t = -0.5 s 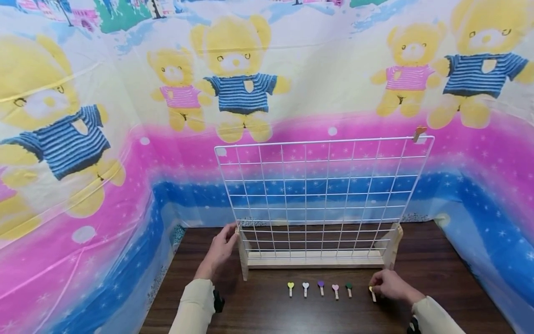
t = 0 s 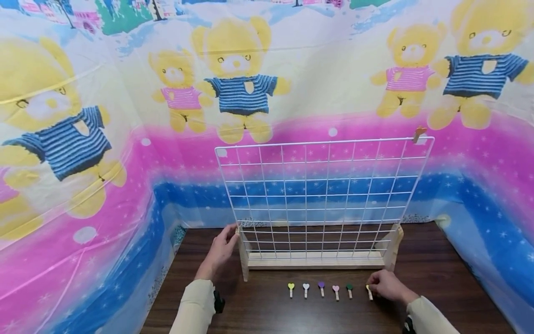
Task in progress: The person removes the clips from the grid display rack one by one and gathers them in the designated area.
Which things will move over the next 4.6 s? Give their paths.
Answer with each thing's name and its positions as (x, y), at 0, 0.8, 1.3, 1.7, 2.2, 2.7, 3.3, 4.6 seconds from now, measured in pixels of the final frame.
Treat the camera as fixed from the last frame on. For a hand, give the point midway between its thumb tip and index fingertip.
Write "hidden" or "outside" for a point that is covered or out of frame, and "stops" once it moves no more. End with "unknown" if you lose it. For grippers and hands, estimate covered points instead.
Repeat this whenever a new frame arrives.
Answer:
right hand: (359, 283) (357, 282) (358, 274) (363, 257) (375, 227) (389, 200) (405, 165) (404, 133)

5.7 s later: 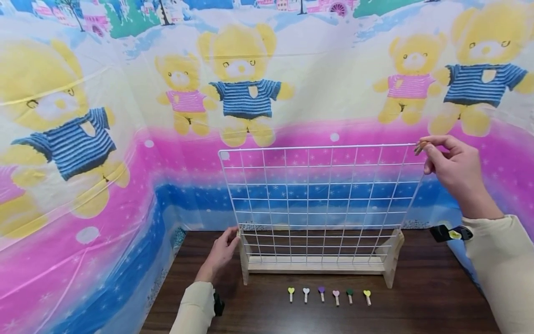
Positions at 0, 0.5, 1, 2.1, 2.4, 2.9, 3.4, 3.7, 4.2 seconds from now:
orange-brown wooden clip: (421, 148) (413, 178) (400, 207) (386, 257) (384, 266) (384, 284) (384, 293) (385, 298) (384, 299)
right hand: (408, 145) (401, 176) (387, 203) (371, 248) (370, 258) (370, 275) (370, 283) (370, 287) (371, 289)

